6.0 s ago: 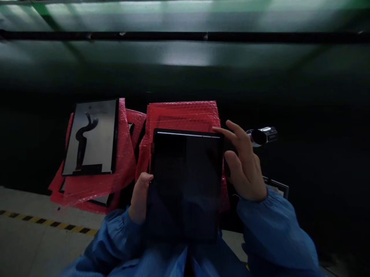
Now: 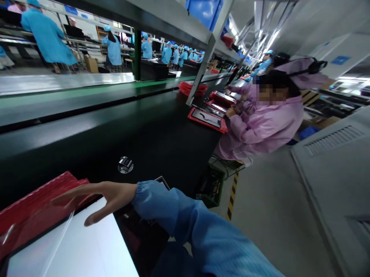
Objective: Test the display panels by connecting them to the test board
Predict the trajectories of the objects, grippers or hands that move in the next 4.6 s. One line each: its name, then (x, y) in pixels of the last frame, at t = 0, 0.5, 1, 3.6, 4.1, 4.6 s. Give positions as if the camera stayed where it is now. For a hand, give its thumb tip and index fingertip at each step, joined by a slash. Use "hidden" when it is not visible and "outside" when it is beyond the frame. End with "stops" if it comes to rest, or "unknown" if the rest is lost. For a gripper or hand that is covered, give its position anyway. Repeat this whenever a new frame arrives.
clear protective film: (40, 231) outside outside hidden hidden hidden
right hand: (86, 243)/(48, 215) (78, 230)/(47, 207) (82, 225)/(42, 210) unknown

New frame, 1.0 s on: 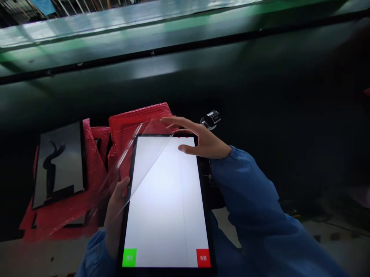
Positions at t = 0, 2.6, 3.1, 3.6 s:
display panel with black flex cable: (166, 203) hidden (157, 185) (156, 189)
clear protective film: (136, 169) (129, 219) (127, 239) hidden
right hand: (178, 148)/(163, 120) outside outside (141, 212)/(127, 184)

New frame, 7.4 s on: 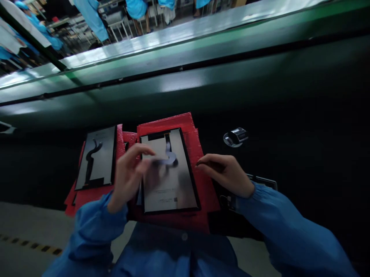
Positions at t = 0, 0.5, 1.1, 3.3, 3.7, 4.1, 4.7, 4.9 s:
display panel with black flex cable: (169, 171) (169, 171) (174, 172) hidden (93, 167) stops
red bubble-wrap sleeve: (198, 165) (197, 166) (203, 168) hidden (117, 159) stops
orange test ribbon cable: (202, 165) hidden hidden (192, 172) (192, 183) (202, 194) (194, 197) (191, 195)
left hand: (149, 158)/(155, 160) (139, 172)/(140, 165) (144, 166)/(148, 155) unknown
right hand: (196, 167)/(195, 167) (198, 155)/(198, 151) (194, 162)/(191, 160) (210, 171)/(207, 171) (201, 181)/(201, 180) (202, 194)/(200, 194) (195, 196)/(194, 198) (191, 194)/(189, 197)

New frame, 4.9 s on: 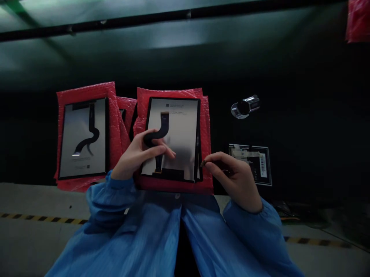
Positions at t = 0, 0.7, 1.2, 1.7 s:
left hand: (167, 146)/(165, 145) (192, 159)/(195, 149) (194, 153)/(193, 158) (195, 157)/(196, 162)

